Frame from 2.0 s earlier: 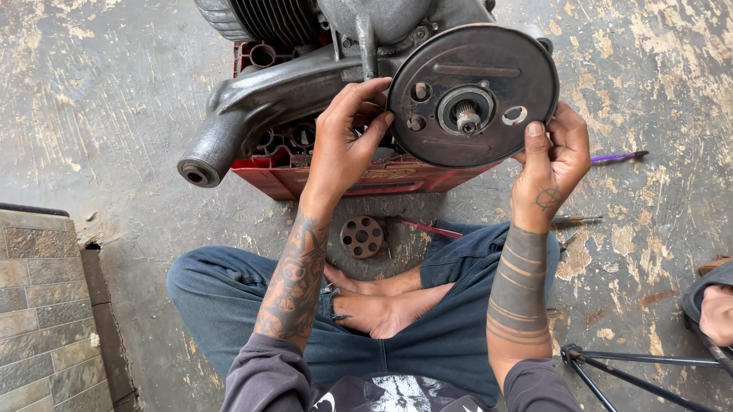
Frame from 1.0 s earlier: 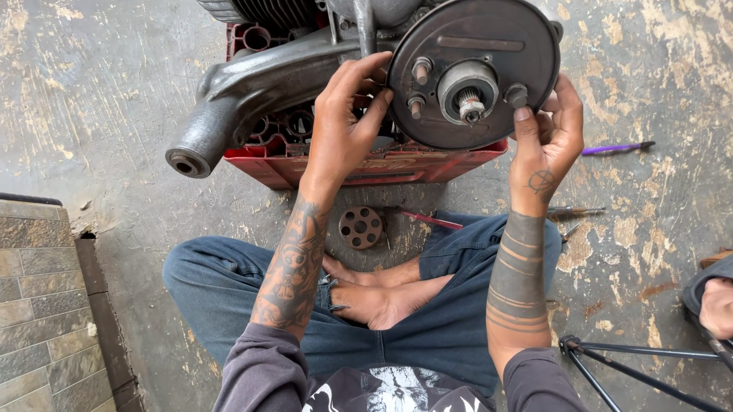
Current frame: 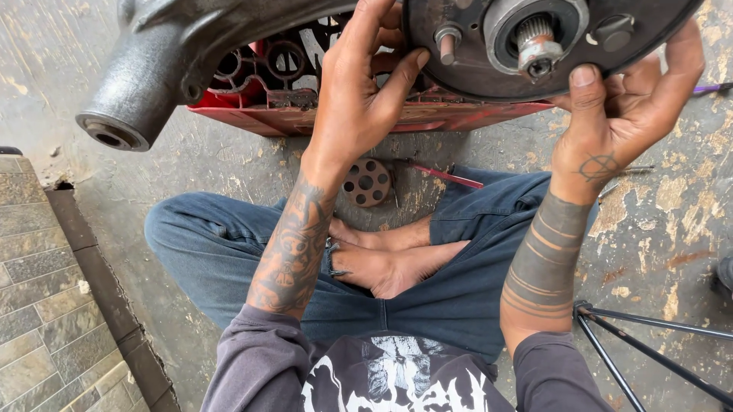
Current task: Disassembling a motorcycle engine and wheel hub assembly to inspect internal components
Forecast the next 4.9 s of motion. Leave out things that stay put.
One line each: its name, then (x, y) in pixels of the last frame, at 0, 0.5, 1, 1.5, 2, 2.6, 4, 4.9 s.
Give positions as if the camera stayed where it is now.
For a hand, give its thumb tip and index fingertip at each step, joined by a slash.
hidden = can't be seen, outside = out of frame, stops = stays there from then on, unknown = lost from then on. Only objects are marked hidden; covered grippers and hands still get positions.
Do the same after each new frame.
round dark metal brake backing plate: (544, 11) outside outside outside outside outside (538, 19) (534, 9)
left hand: (421, 62)/outside (390, 87)/outside (377, 188)/(400, 169) (370, 194)/(394, 176) (376, 192)/(397, 176) (383, 190)/(405, 174) (391, 190)/(414, 177) (390, 162)/(403, 143)
right hand: (583, 69)/(684, 21) (575, 79)/outside (453, 54)/outside (446, 50)/outside (433, 34)/outside (419, 69)/outside (435, 55)/outside (460, 68)/(680, 8)

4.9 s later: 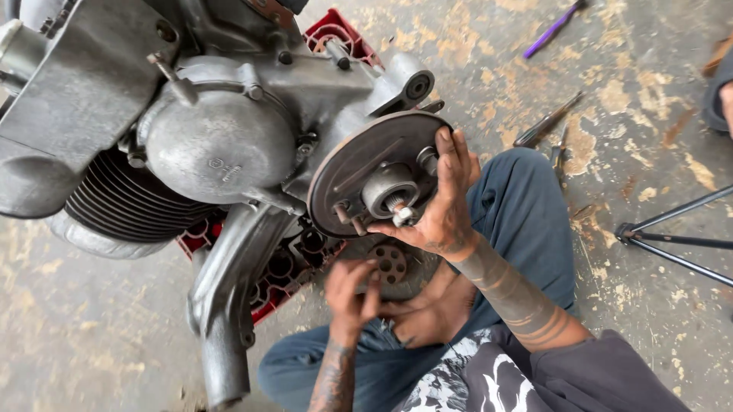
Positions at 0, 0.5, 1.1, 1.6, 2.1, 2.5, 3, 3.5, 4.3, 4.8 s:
round dark metal brake backing plate: (381, 174) (365, 172) (374, 203) (425, 208) (403, 204) (398, 211) (454, 226) (475, 213) (416, 227) (401, 163)
left hand: (375, 276)/(373, 262) (325, 234)/(281, 212) (305, 234)/(284, 233) (362, 291)/(322, 287) (352, 274)/(310, 270) (375, 295)/(326, 283) (427, 322)/(365, 279) (412, 374)/(390, 306) (366, 305)/(324, 276) (348, 222)/(319, 211)
right hand: (368, 227)/(441, 157) (435, 195)/(446, 147) (424, 201)/(430, 174) (483, 215)/(487, 183) (460, 217)/(461, 183) (451, 205)/(447, 180) (465, 248)/(436, 232) (558, 241)/(565, 217) (513, 211)/(504, 160) (473, 155)/(479, 120)

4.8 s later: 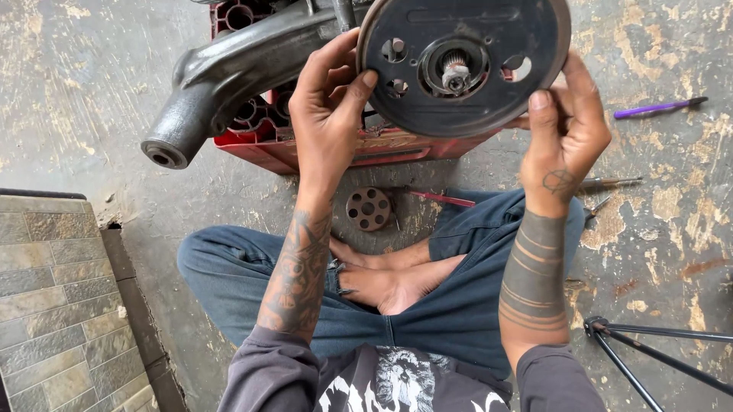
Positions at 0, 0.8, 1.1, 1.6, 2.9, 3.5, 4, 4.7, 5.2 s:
round dark metal brake backing plate: (463, 48) (460, 35) (461, 32) (455, 27) stops
left hand: (376, 79)/(357, 36) (381, 59)/(364, 19) (378, 59)/(366, 17) (386, 101)/(379, 25) (382, 105)/(377, 19) (377, 98)/outside (321, 213)/(317, 194) (362, 228)/(355, 192) (359, 220)/(352, 195)
right hand: (536, 92)/(567, 51) (521, 66)/(553, 30) (528, 58)/(561, 18) (470, 107)/(569, 26) (442, 98)/(532, 10) (445, 96)/outside (448, 203)/(457, 192) (429, 207)/(431, 193) (414, 184)/(416, 176)

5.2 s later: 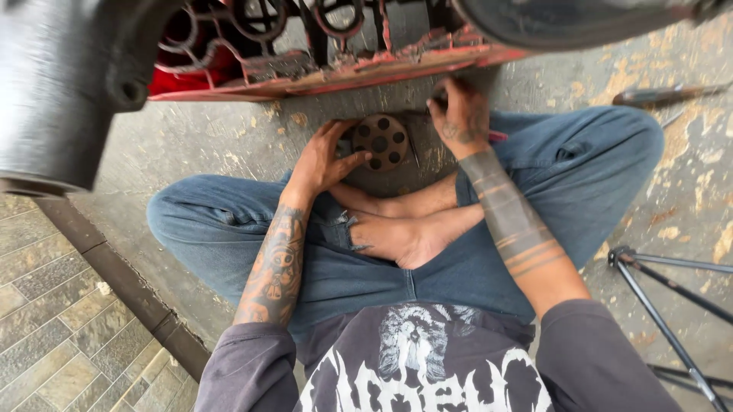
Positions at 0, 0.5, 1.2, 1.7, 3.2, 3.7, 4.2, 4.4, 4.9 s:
left hand: (365, 157)/(354, 122) (359, 157)/(352, 127) (470, 29)/outside (504, 16)/outside outside unknown
right hand: (432, 102)/(438, 92) (433, 108)/(436, 104) (487, 139)/(485, 118) (483, 129)/(477, 115) outside (468, 150)/(469, 140) (431, 149)/(433, 147) (427, 155)/(435, 148) (505, 166)/(497, 154)

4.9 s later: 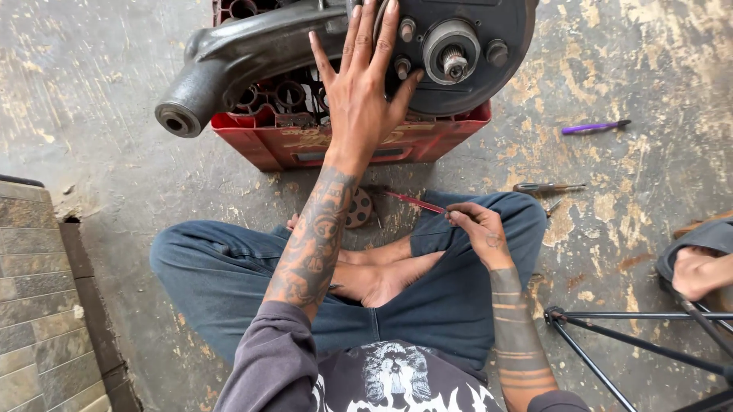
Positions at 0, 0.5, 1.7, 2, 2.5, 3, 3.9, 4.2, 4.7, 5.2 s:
small metal screw: (448, 213) (500, 168) (483, 10) (485, 11) (487, 15) (490, 11) (482, 15) (480, 13) (481, 11) (480, 4)
left hand: (421, 70)/(396, 9) (418, 62)/(392, 2) (417, 58)/outside stops
right hand: (454, 215)/(448, 208) (509, 171)/(514, 159) (491, 12)/(495, 2) (497, 17)/(494, 2) (505, 18)/(494, 4) (508, 13)/(499, 1) (502, 15)/(494, 5) (499, 14)/(488, 1) (491, 12)/(498, 10) (488, 2)/(493, 7)

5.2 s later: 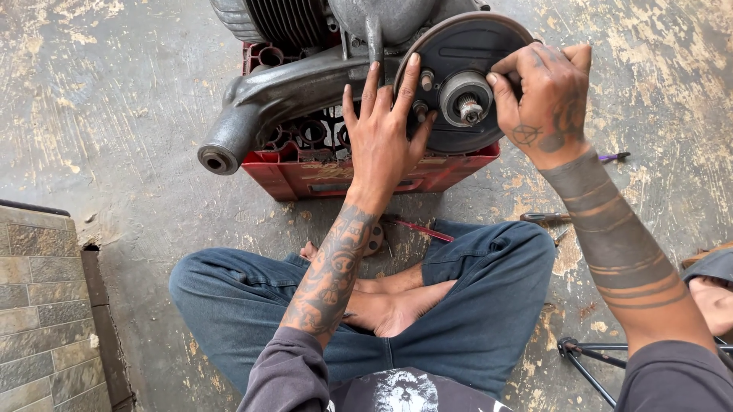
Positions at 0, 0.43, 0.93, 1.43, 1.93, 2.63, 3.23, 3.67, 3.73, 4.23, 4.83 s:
left hand: (428, 115)/(414, 61) (422, 116)/(414, 59) (421, 116)/(412, 59) (413, 134)/(411, 67) (322, 149)/(315, 114) (344, 165)/(344, 124) (347, 150)/(335, 121) (372, 147)/(347, 114) (372, 145)/(352, 112) (377, 148)/(365, 120) (372, 230)/(376, 206)
right hand: (495, 73)/(499, 77) (494, 72)/(499, 78) (495, 67)/(500, 79) (500, 67)/(506, 70) (541, 65)/(546, 76) (616, 84)/(614, 92) (597, 227)/(600, 223) (527, 236)/(537, 231) (527, 242)/(535, 232) (559, 222)/(561, 214) (388, 259)/(388, 248)

